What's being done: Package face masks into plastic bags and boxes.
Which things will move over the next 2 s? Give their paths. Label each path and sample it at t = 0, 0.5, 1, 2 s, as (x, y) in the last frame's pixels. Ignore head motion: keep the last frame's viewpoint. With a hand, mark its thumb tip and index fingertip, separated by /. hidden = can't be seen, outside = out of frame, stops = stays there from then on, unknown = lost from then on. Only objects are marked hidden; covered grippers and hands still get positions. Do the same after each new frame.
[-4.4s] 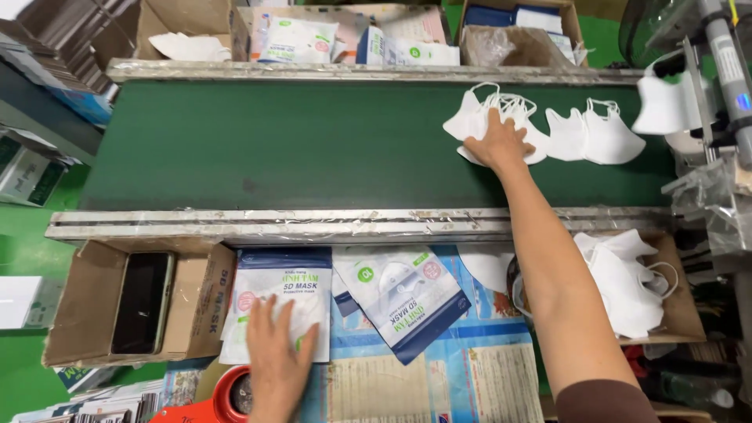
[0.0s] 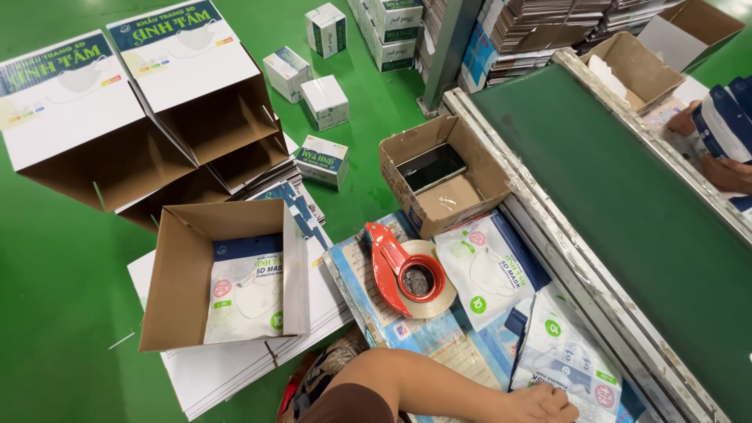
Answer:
empty plastic mask bag: (569, 358) (572, 362) (602, 382) outside
left hand: outside/(558, 416) outside/(565, 418) outside outside

